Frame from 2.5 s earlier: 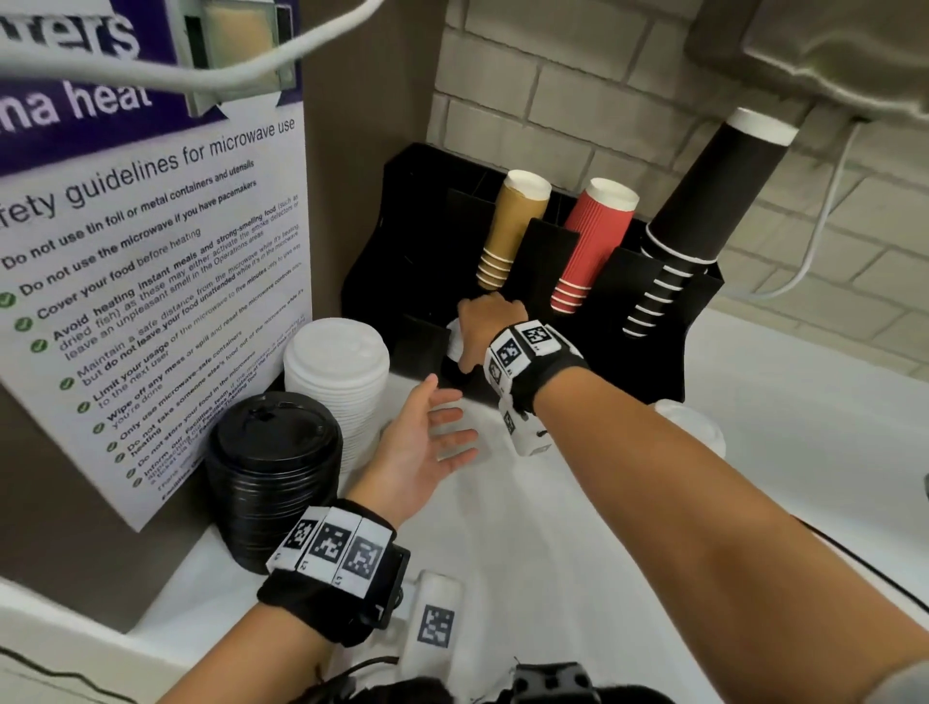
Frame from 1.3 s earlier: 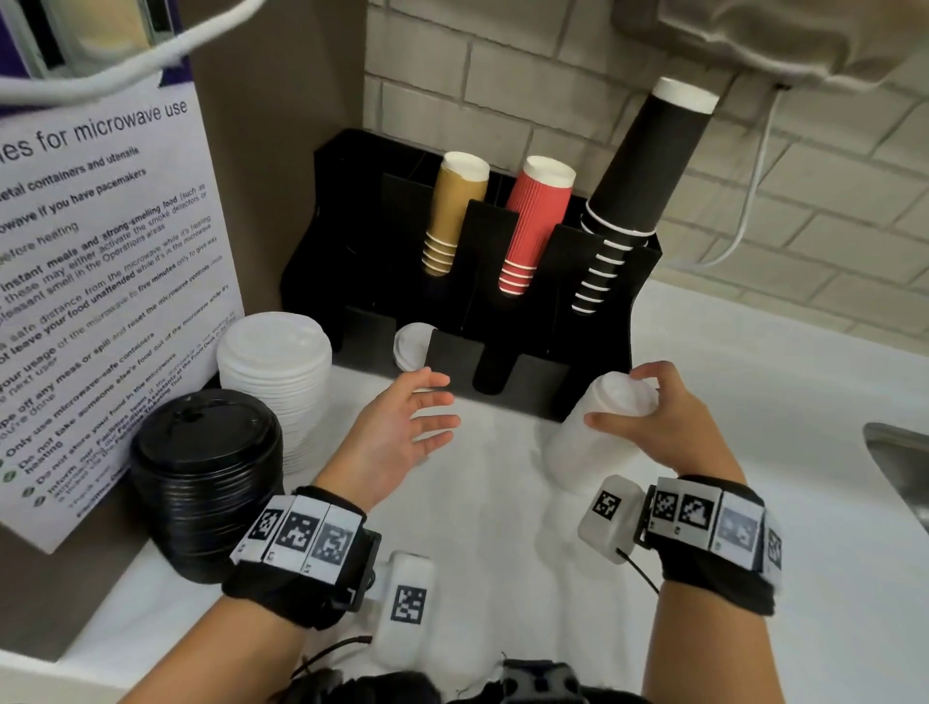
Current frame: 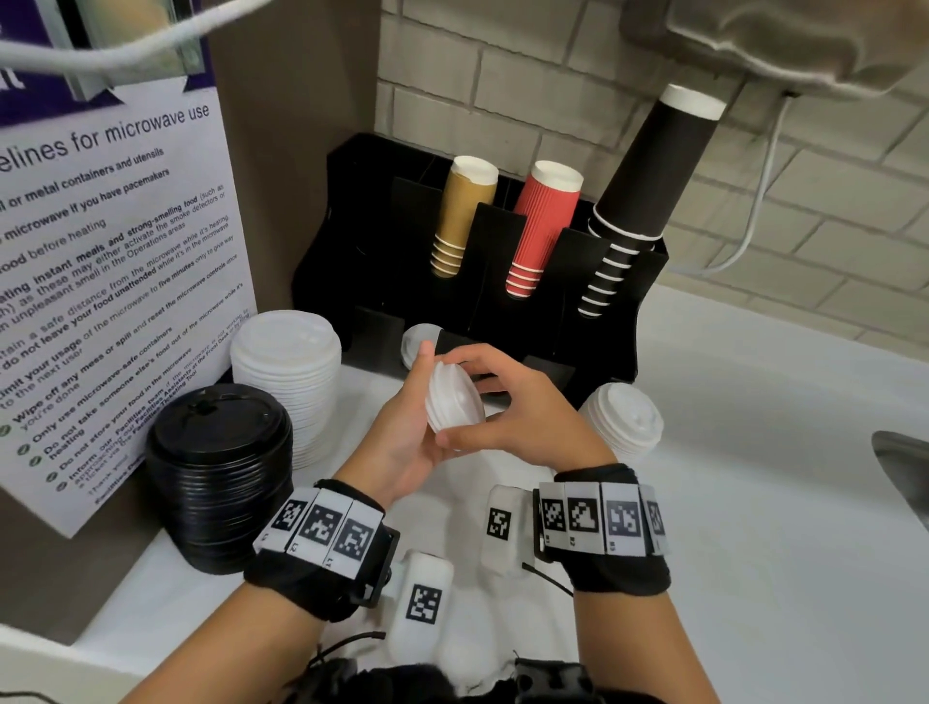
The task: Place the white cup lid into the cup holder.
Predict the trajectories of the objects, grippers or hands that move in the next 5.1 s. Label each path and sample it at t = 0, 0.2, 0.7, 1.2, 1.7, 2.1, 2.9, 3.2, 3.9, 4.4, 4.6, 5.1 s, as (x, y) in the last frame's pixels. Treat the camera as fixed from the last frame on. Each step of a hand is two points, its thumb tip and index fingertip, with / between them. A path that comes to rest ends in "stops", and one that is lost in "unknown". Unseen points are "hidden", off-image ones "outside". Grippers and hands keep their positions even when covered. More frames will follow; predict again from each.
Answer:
small stack of white lids: (453, 399) (453, 404) (456, 252) (409, 340) (409, 346) (410, 351) (429, 334) stops
small stack of white lids: (626, 417) (626, 417) (626, 417) (626, 417) (626, 417) (626, 417) (620, 411) (618, 409) (518, 395) (458, 428) (464, 434) (447, 431)
left hand: (431, 342)/(481, 360) (429, 351)/(480, 368) (419, 366)/(438, 372) (417, 377)/(438, 385) (420, 385)/(441, 390) (420, 391)/(439, 395) (426, 380)/(442, 381) (441, 376)/(457, 378) (465, 368)/(487, 366) (427, 360)/(473, 375) (441, 366)/(481, 381) (434, 364)/(467, 377)
right hand: (438, 439)/(443, 364) (435, 444)/(442, 371) (431, 276)/(465, 221) (423, 358)/(418, 300) (421, 360)/(418, 306) (427, 354)/(413, 314) (568, 335)/(590, 324) (577, 408)/(629, 398) (480, 399)/(515, 355) (442, 436)/(447, 366) (453, 440)/(448, 370) (439, 448)/(436, 377)

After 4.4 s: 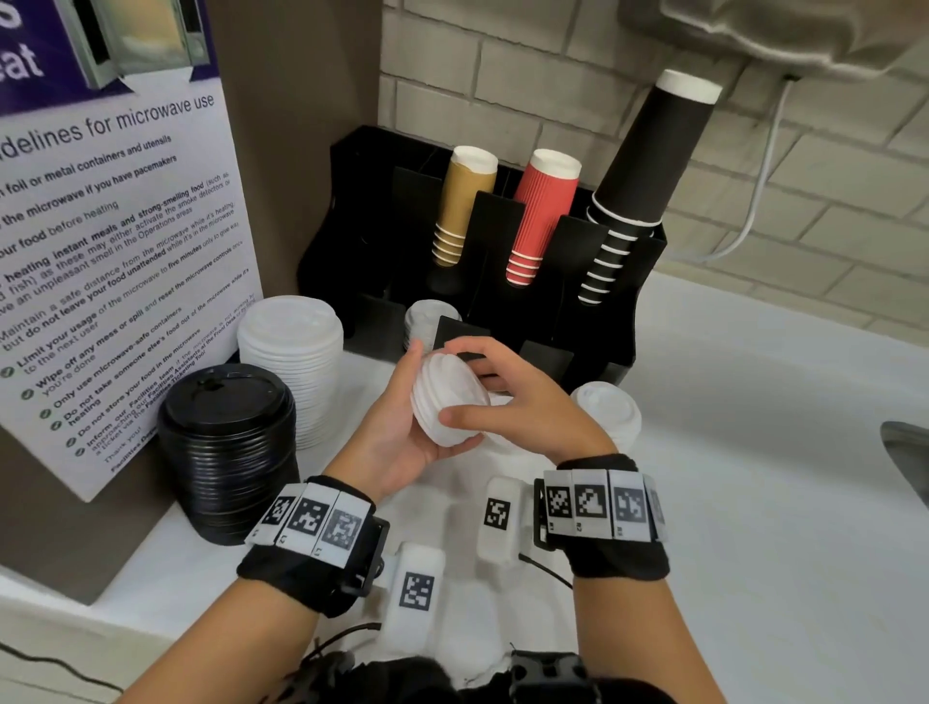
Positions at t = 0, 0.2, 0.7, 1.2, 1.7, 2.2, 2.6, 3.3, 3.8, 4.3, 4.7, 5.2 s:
small stack of white lids: (449, 399) (454, 405) (439, 404) (428, 390) (423, 257) (412, 302) (412, 304) (430, 307) stops
small stack of white lids: hidden hidden hidden hidden (498, 426) (498, 426) (498, 426) (489, 403) (483, 386) (459, 404) (459, 413) (469, 400)
left hand: (423, 342)/(470, 359) (437, 347)/(478, 364) (430, 344)/(465, 360) (415, 336)/(460, 354) (408, 351)/(439, 367) (400, 350)/(435, 364) (401, 347)/(435, 363) (421, 350)/(449, 363) (475, 388)/(478, 369) (460, 387)/(468, 368) (466, 373)/(477, 369) (434, 342)/(485, 356)
right hand: (438, 413)/(443, 346) (448, 417)/(444, 350) (434, 425)/(432, 357) (412, 428)/(410, 354) (424, 295)/(433, 233) (432, 318)/(429, 275) (426, 332)/(426, 292) (480, 439)/(495, 398) (488, 347)/(492, 343) (571, 418)/(612, 393) (579, 409)/(626, 380) (461, 423)/(464, 354)

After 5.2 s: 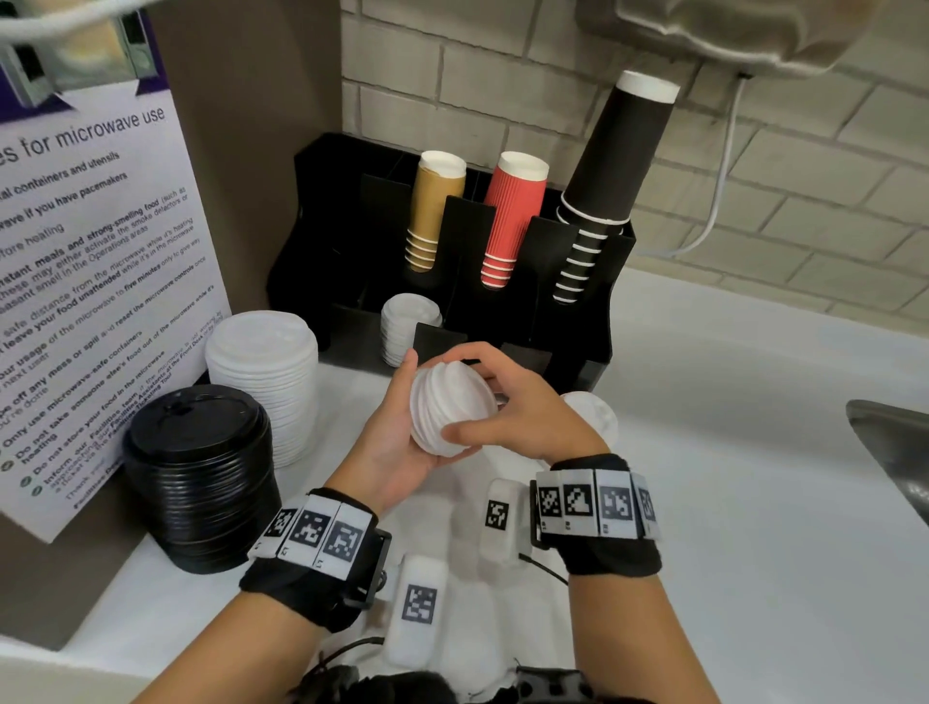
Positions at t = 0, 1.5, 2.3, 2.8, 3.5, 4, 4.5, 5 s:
small stack of white lids: (450, 408) (424, 405) (399, 286) (391, 305) (411, 303) stops
small stack of white lids: (589, 417) (589, 417) hidden hidden (565, 410) (567, 385) (444, 412) (431, 404)
left hand: (411, 351)/(464, 361) (398, 348)/(460, 366) (390, 362)/(423, 374) (389, 366)/(421, 379) (407, 365)/(437, 383) (417, 364)/(445, 379) (429, 352)/(463, 365) (414, 349)/(451, 362)
right hand: (443, 431)/(442, 361) (409, 456)/(408, 364) (412, 317)/(403, 260) (404, 333)/(403, 277) (544, 428)/(586, 398) (539, 404)/(582, 368) (431, 439)/(425, 368) (420, 441)/(417, 366)

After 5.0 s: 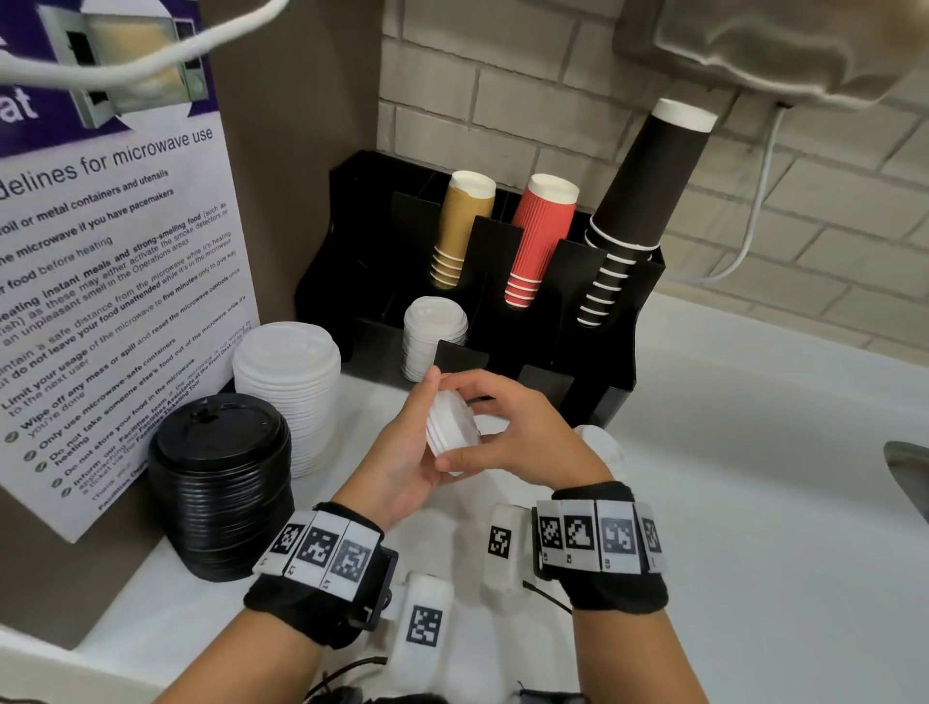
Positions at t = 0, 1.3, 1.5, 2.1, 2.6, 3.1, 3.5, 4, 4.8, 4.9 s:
small stack of white lids: (451, 427) (414, 314) (416, 312) (437, 312) (437, 312) (437, 312) (437, 312) (437, 312) hidden hidden
small stack of white lids: (599, 447) hidden hidden (584, 450) (591, 430) (470, 411) (466, 409) (463, 395) (431, 295) (427, 296)
left hand: (436, 368)/(471, 382) (398, 367)/(433, 382) (400, 369)/(435, 383) (428, 374)/(462, 392) (424, 377)/(457, 392) (457, 396)/(462, 357) (457, 394)/(464, 365) (458, 382)/(459, 357) (407, 378)/(423, 373) (408, 378)/(424, 373)
right hand: (437, 462)/(437, 386) (423, 348)/(427, 284) (418, 347)/(429, 288) (567, 478)/(603, 441) (571, 454)/(609, 423) (454, 446)/(451, 369) (452, 445)/(446, 366) (450, 433)/(450, 362) (422, 326)/(431, 287) (422, 339)/(434, 292)

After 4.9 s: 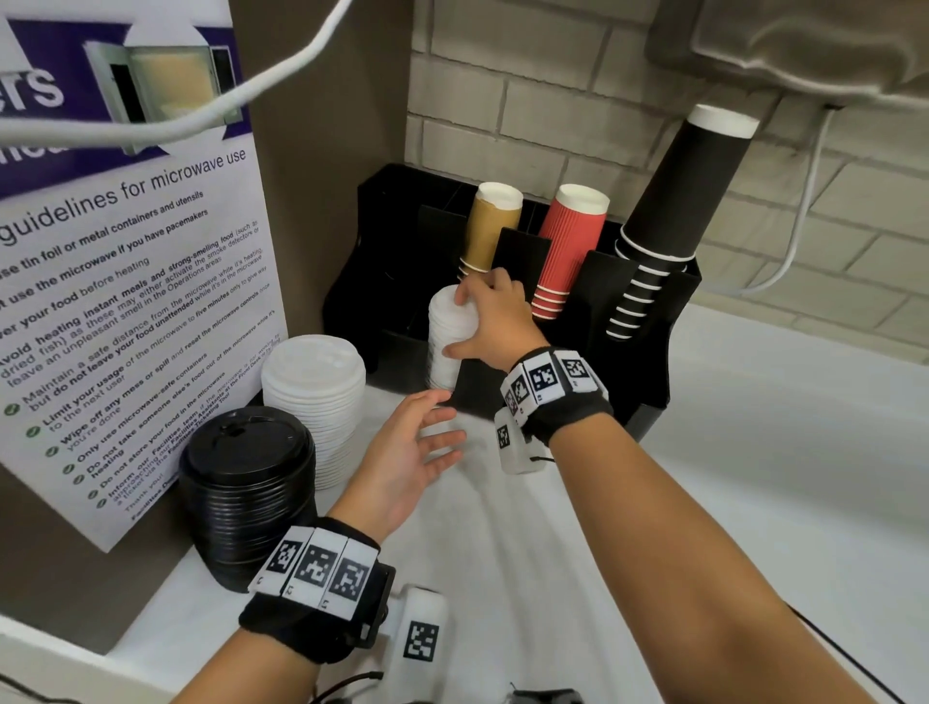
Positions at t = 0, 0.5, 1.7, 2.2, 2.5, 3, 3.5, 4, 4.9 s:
small stack of white lids: hidden hidden (571, 433) (518, 417) (508, 418) (493, 393) (456, 290) (447, 301) (461, 302)
small stack of white lids: hidden hidden hidden hidden hidden hidden (591, 495) (591, 495) (604, 481)
left hand: (432, 391)/(448, 386) (437, 388)/(456, 384) (517, 400)/(520, 383) (517, 418)/(518, 377) (512, 419)/(512, 372) (486, 396)/(487, 360) (449, 385)/(469, 384) stops
right hand: (446, 351)/(459, 304) (472, 318)/(495, 295) (547, 469)/(551, 392) (499, 462)/(507, 377) (493, 459)/(498, 373) (480, 434)/(488, 358) (460, 320)/(452, 273) (459, 339)/(455, 289) (592, 512)/(602, 452)

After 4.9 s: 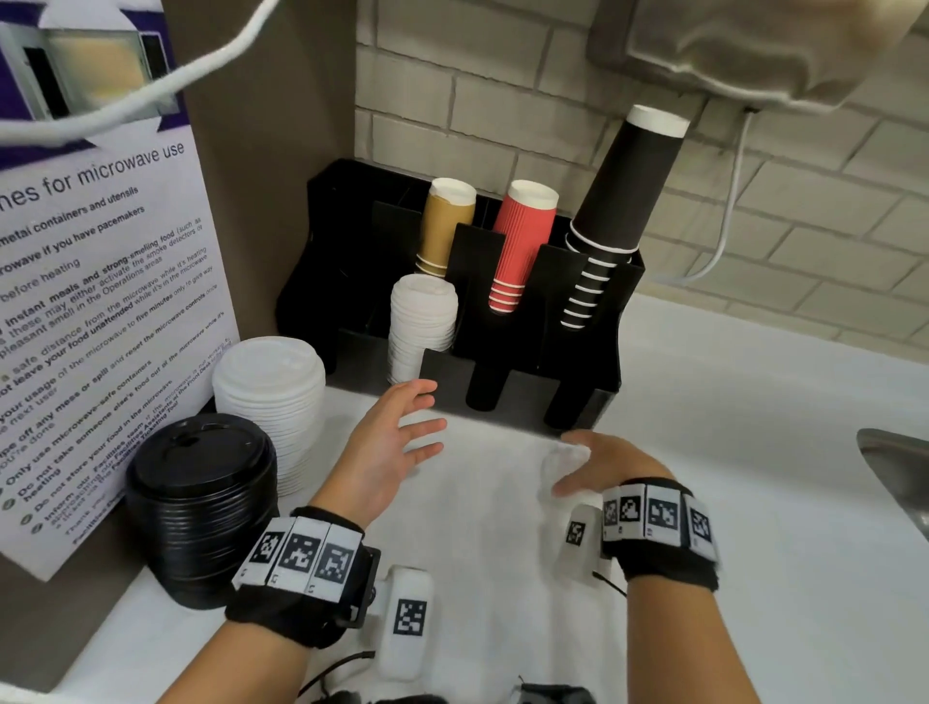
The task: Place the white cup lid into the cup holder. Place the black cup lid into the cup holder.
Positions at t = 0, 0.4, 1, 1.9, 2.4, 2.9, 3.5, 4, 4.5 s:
small stack of white lids: (565, 464) (549, 480) (475, 409) (487, 415) (469, 411) (427, 276) (407, 288) (409, 284) (410, 300)
left hand: (415, 384)/(435, 381) (420, 393)/(441, 390) (491, 461)/(461, 360) (484, 457)/(471, 369) (479, 455)/(459, 362) (431, 409)/(424, 382) (430, 418)/(431, 398) (458, 421)/(464, 400) (355, 419)/(337, 424)
right hand: (554, 496)/(562, 437) (545, 517)/(543, 457) (467, 434)/(466, 367) (480, 440)/(476, 375) (462, 438)/(464, 371) (422, 309)/(428, 252) (419, 321)/(410, 269) (419, 311)/(414, 258) (301, 568)/(291, 503)

